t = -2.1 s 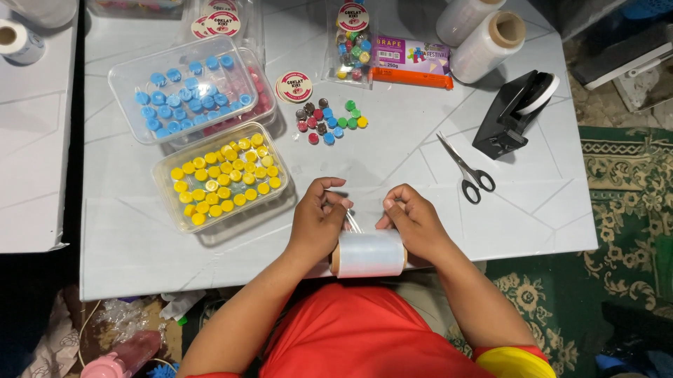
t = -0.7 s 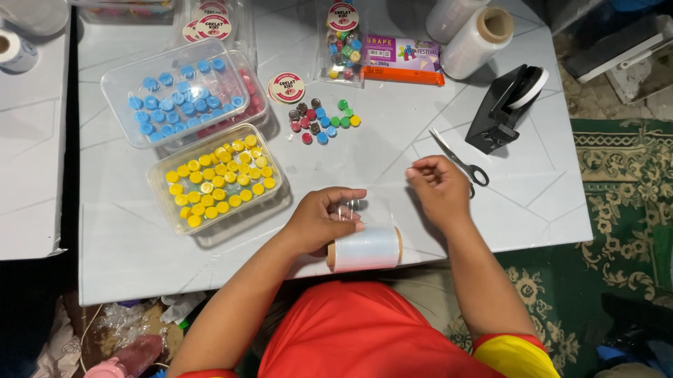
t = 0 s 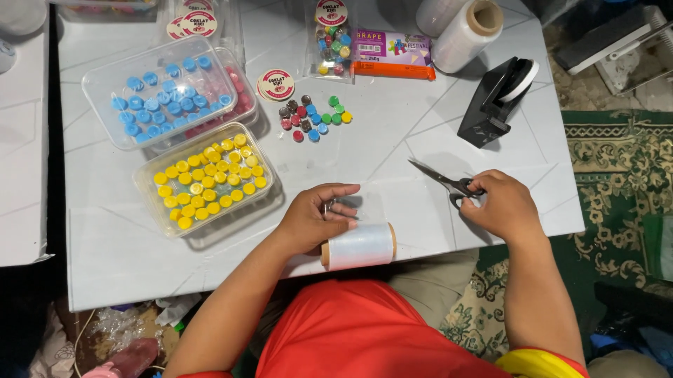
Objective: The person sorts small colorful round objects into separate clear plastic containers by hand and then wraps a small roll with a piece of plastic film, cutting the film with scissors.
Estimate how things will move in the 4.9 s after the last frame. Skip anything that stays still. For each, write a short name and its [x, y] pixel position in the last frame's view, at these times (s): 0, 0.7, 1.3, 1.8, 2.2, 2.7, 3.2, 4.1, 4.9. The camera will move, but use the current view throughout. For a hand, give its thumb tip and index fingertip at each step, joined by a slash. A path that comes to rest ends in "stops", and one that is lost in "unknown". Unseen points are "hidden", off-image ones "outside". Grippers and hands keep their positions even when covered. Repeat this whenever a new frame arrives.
black-handled scissors: [450, 186] [439, 216] [414, 211] [409, 211] [407, 213] [405, 213] [395, 213] [383, 211] [444, 189]
right hand: [465, 200]/[473, 191] [460, 242]/[460, 228] [439, 238]/[434, 221] [431, 233]/[434, 221] [428, 234]/[434, 225] [425, 233]/[431, 224] [413, 234]/[422, 225] [400, 230]/[414, 220] [465, 201]/[467, 190]

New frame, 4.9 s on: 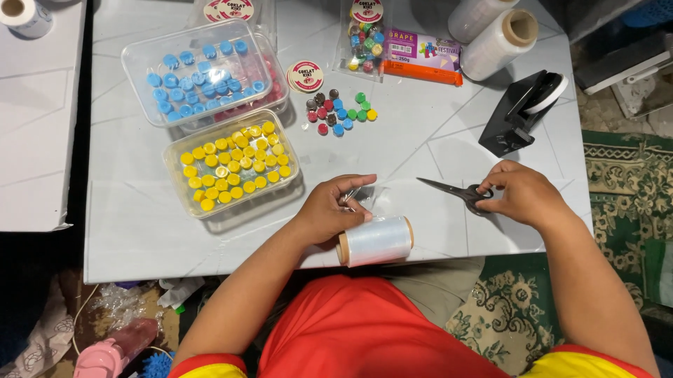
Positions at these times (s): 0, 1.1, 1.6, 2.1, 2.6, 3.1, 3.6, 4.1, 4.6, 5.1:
short roll of plastic film: [375, 242] [477, 119] [477, 111] stops
black-handled scissors: [461, 193] [475, 197] [475, 197] [475, 197] [467, 191] [464, 199] [416, 235] [387, 222] stops
piece of clear plastic film: [369, 198] [355, 200] [378, 198] [381, 189] [368, 173] stops
left hand: [368, 218]/[374, 179] [351, 214]/[355, 183] [357, 209]/[381, 183] [352, 184]/[357, 172] [345, 177]/[342, 163] [347, 174]/[337, 155] stops
right hand: [480, 207]/[483, 196] [475, 131]/[485, 113] [429, 171]/[412, 153] [408, 183]/[421, 164] [480, 207]/[483, 198] [473, 222]/[481, 215] [431, 251]/[419, 267] [400, 229]/[389, 254] [389, 230]/[386, 253] [394, 224]/[388, 250]

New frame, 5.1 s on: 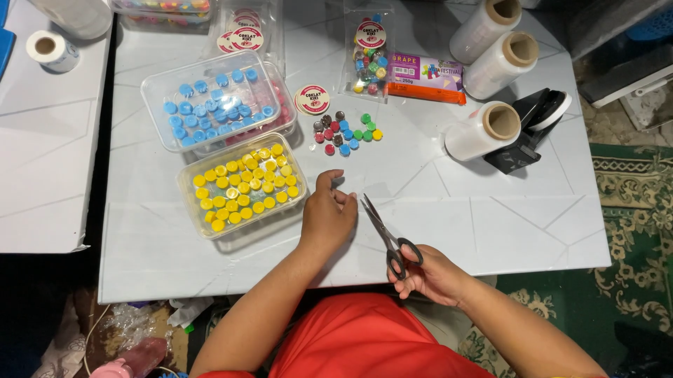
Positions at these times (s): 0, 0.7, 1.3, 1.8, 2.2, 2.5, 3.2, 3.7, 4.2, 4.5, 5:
black-handled scissors: [390, 242] [383, 233] [454, 188] [468, 187] stops
left hand: [349, 197]/[340, 176] [348, 195]/[337, 174] [340, 191]/[329, 172] [342, 191]/[333, 173] [341, 190]/[332, 172] [342, 191]/[333, 172] [343, 187]/[334, 169] [352, 190]/[339, 171] [350, 193]/[339, 173] [370, 203]/[360, 174] [371, 199]/[369, 184]
right hand: [401, 244]/[395, 270] [388, 240]/[392, 262] [460, 216]/[479, 207] [450, 199]/[448, 190] [382, 185]/[382, 180] [383, 177]/[386, 179] [379, 175]/[375, 170] [369, 182]/[370, 170] [381, 174]/[383, 166] [380, 180]/[383, 172] [379, 180]/[383, 172]

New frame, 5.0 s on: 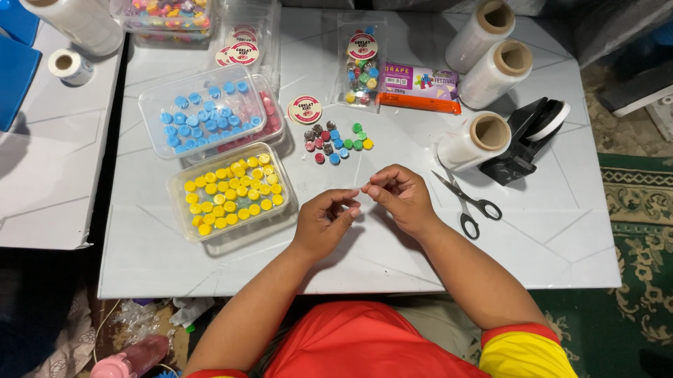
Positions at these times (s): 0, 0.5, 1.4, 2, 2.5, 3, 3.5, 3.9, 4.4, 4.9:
piece of clear plastic film: [361, 197] [359, 202] [371, 195] [371, 192] [371, 187] [372, 187] [370, 188] [369, 187] [371, 189] [369, 181]
small round yellow candy: hidden hidden hidden hidden [363, 197] [381, 197] [367, 186] [363, 186] [370, 197] [355, 177]
left hand: [359, 208]/[357, 192] [351, 201]/[351, 208] [268, 173]/[253, 167] [267, 161]/[253, 155] [363, 208]/[353, 193] [383, 205]/[372, 191] [360, 186]/[370, 189] [357, 185]/[367, 189] [364, 194]/[370, 203] [343, 177]/[356, 180]
right hand: [368, 189]/[371, 181] [370, 187]/[370, 179] [382, 176]/[389, 165] [383, 176]/[390, 166] [383, 177]/[389, 166] [381, 180]/[388, 169] [380, 182]/[386, 171] [381, 181]/[388, 170] [378, 183]/[385, 173] [389, 173]/[396, 168]

